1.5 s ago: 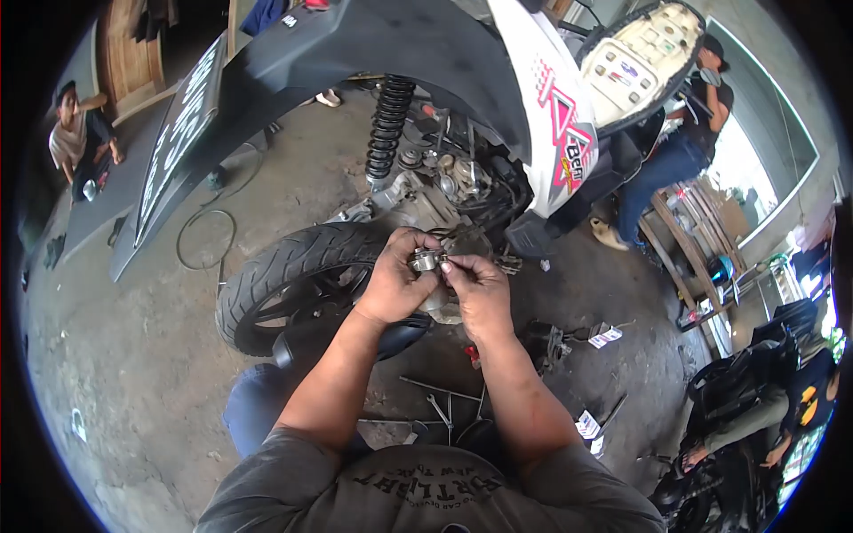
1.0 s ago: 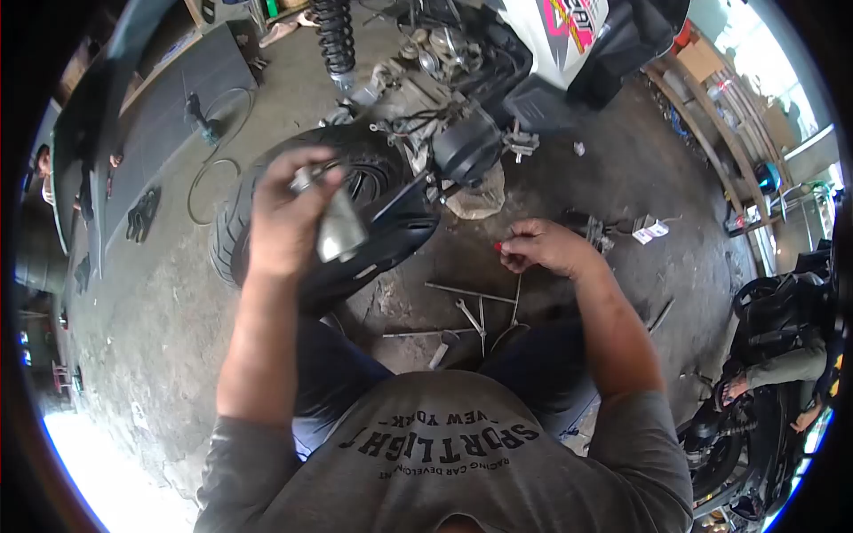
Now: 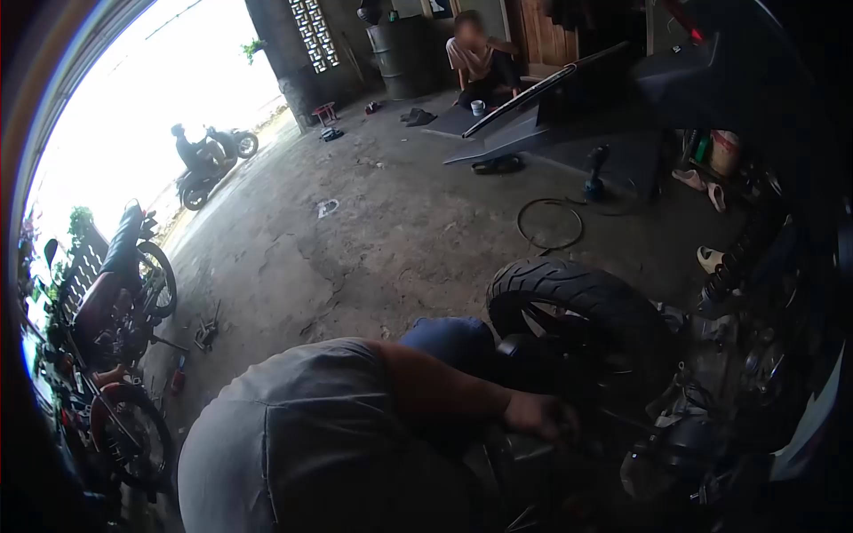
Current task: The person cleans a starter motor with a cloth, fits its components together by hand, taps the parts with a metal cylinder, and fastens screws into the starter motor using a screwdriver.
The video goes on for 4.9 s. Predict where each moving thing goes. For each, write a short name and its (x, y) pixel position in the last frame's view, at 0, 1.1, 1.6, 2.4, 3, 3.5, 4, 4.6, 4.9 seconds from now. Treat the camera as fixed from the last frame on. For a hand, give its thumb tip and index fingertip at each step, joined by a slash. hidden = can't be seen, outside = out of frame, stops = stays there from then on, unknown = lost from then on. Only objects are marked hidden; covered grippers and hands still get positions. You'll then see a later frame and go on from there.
silver starter motor: hidden (519, 434) (514, 494) (549, 459) (561, 458) (562, 460) (564, 450) (567, 442) (575, 434)
left hand: (553, 448)/(568, 443) (548, 429)/(556, 434) (543, 492)/(551, 498) (551, 472)/(579, 440) (548, 470)/(601, 440) (553, 474)/(598, 450) (556, 466)/(599, 440) (561, 453)/(599, 424) (568, 456)/(607, 405)
right hand: (591, 466)/(598, 471) outside outside outside (551, 484)/(538, 486) (555, 488)/(547, 489) (557, 483)/(548, 481) (462, 497)/(462, 499) (463, 497)/(470, 502)

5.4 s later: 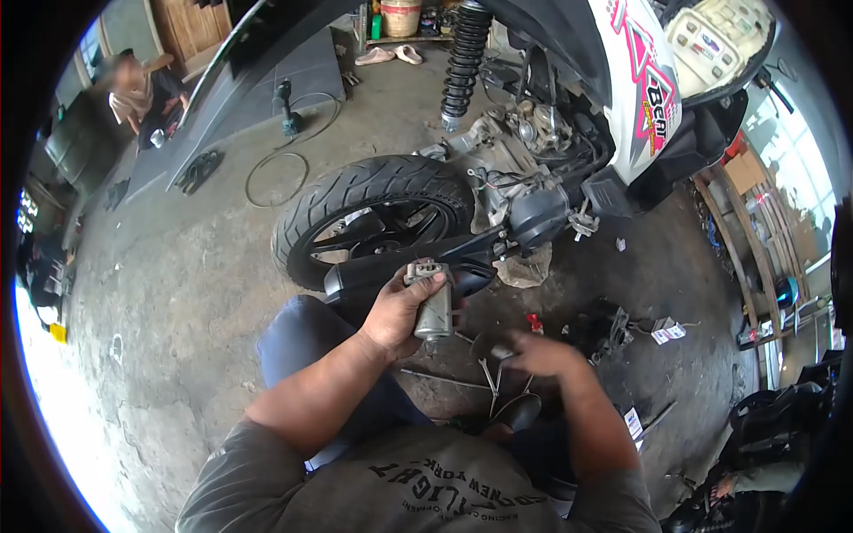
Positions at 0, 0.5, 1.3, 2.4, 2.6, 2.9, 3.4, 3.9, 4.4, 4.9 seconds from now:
silver starter motor: (431, 298) (451, 316) (572, 369) (588, 393) (588, 392) (589, 392) (590, 395) (594, 396) (598, 399) (609, 405)
scraper with pale cylindrical handle: (498, 350) (550, 300) (643, 368) (640, 391) (638, 389) (635, 387) (640, 391) (644, 394) (660, 417) (637, 438)
left hand: (439, 280)/(433, 262) (469, 339)/(460, 272) (566, 400)/(590, 326) (581, 417)/(608, 379) (582, 417)/(609, 377) (584, 417)/(614, 380) (582, 418)/(612, 385) (584, 419)/(613, 385) (587, 423)/(617, 388) (591, 421)/(623, 387)
right hand: (509, 366)/(504, 344) (563, 334)/(568, 292) (642, 364)/(651, 319) (624, 396)/(643, 355) (623, 395)/(640, 356) (619, 395)/(636, 357) (621, 400)/(639, 365) (629, 396)/(648, 366) (634, 421)/(643, 407) (624, 444)/(634, 428)

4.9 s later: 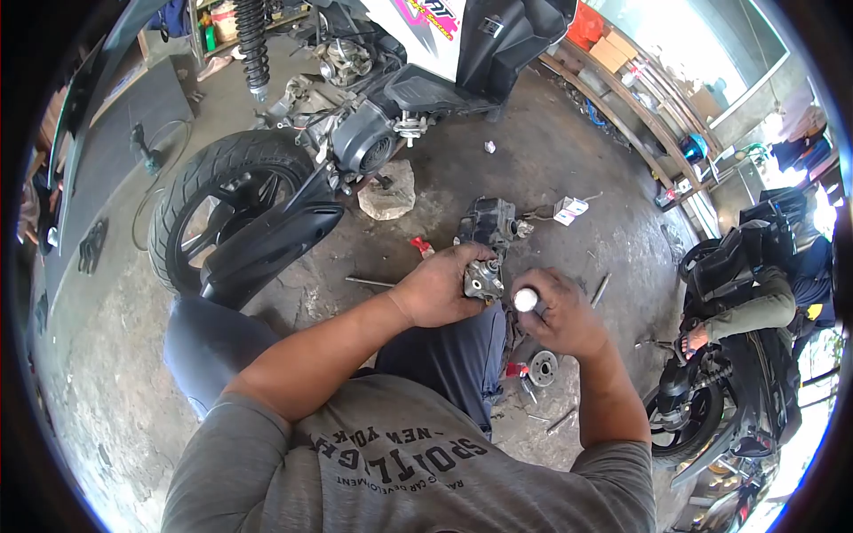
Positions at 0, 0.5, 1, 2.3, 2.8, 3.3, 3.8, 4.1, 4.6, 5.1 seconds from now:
silver starter motor: (484, 280) (486, 280) (489, 287) (470, 287) (467, 278) (464, 271) (467, 271) (466, 270) (469, 274) (473, 274)
scraper with pale cylindrical handle: (525, 301) (504, 329) (512, 330) (540, 273) (521, 269) (519, 252) (521, 248) (526, 250) stops
right hand: (515, 313)/(515, 291) (505, 312)/(493, 299) (506, 326)/(504, 312) (535, 276)/(535, 251) (507, 271)/(523, 247) (504, 259)/(520, 235) (504, 256)/(518, 229) (510, 256)/(523, 229) (508, 267)/(523, 238) (508, 266)/(519, 236)

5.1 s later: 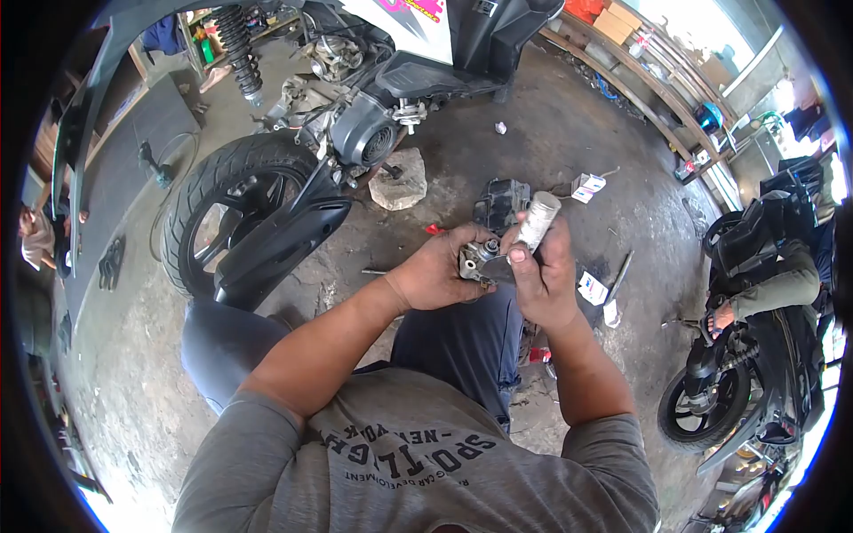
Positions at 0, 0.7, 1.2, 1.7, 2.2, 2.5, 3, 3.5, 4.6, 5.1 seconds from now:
scraper with pale cylindrical handle: (528, 235) (511, 233) (518, 235) (526, 234) (523, 238) (519, 238) (507, 236) (516, 236) (513, 231) (548, 232)
right hand: (509, 250)/(519, 217) (498, 251)/(502, 211) (501, 254)/(507, 216) (511, 250)/(516, 214) (506, 255)/(514, 219) (498, 261)/(508, 217) (490, 258)/(501, 211) (496, 258)/(507, 215) (507, 236)/(507, 214) (537, 237)/(535, 220)

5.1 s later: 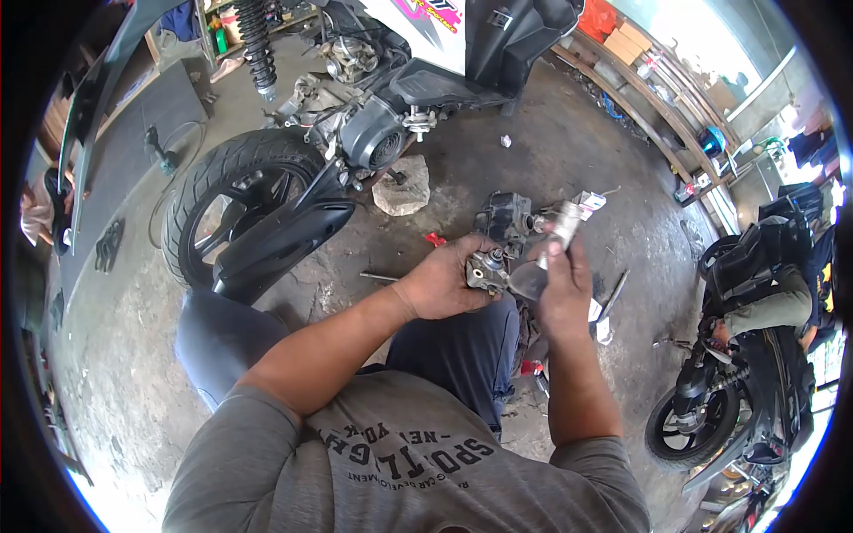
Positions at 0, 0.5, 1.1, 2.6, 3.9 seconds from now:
silver starter motor: (486, 270) (488, 253) (321, 171) (264, 161) (321, 177)
scraper with pale cylindrical handle: (550, 247) (539, 306) (380, 225) (356, 215) (373, 181)
left hand: (487, 300)/(497, 257) (493, 264)/(496, 217) (343, 182)/(303, 134) (297, 171)/(263, 132) (333, 201)/(316, 149)
right hand: (540, 250)/(539, 234) (505, 295)/(517, 274) (353, 206)/(351, 190) (337, 238)/(330, 222) (350, 197)/(346, 181)

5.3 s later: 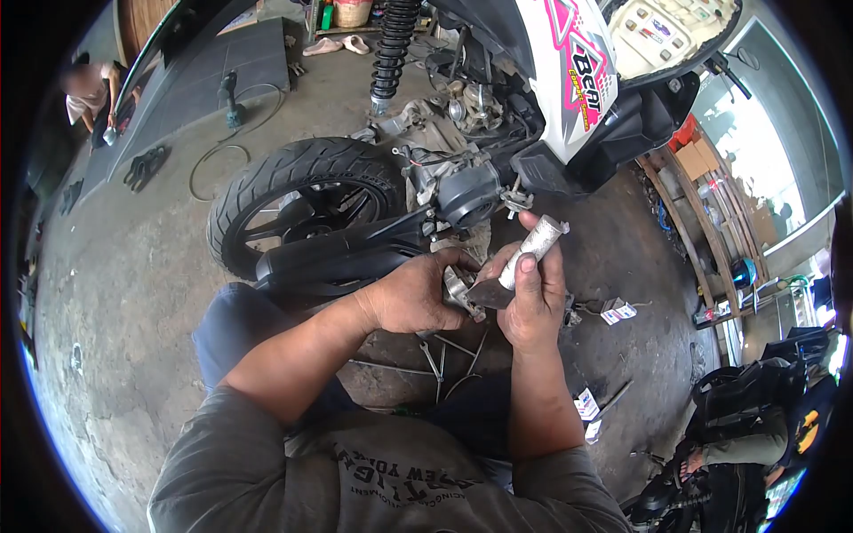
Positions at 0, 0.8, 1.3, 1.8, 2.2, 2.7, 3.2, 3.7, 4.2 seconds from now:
silver starter motor: (460, 290) (460, 292) (457, 285) (463, 291) (449, 263) (426, 245) (441, 264) (399, 222) (423, 246)
scraper with pale cylindrical handle: (520, 261) (513, 264) (513, 262) (507, 270) (550, 276) (480, 291) (473, 297) (524, 283) (536, 253)
left hand: (465, 324)/(468, 275) (458, 325)/(465, 275) (460, 322)/(471, 266) (454, 323)/(470, 260) (452, 292)/(462, 218) (439, 256)/(432, 196) (443, 267)/(449, 217) (434, 243)/(393, 168) (416, 216)/(440, 208)
right hand: (521, 258)/(521, 214) (503, 268)/(508, 221) (505, 261)/(507, 220) (499, 272)/(489, 229) (561, 274)/(534, 246) (454, 285)/(462, 277) (459, 285)/(466, 281) (508, 270)/(510, 273) (561, 238)/(544, 231)

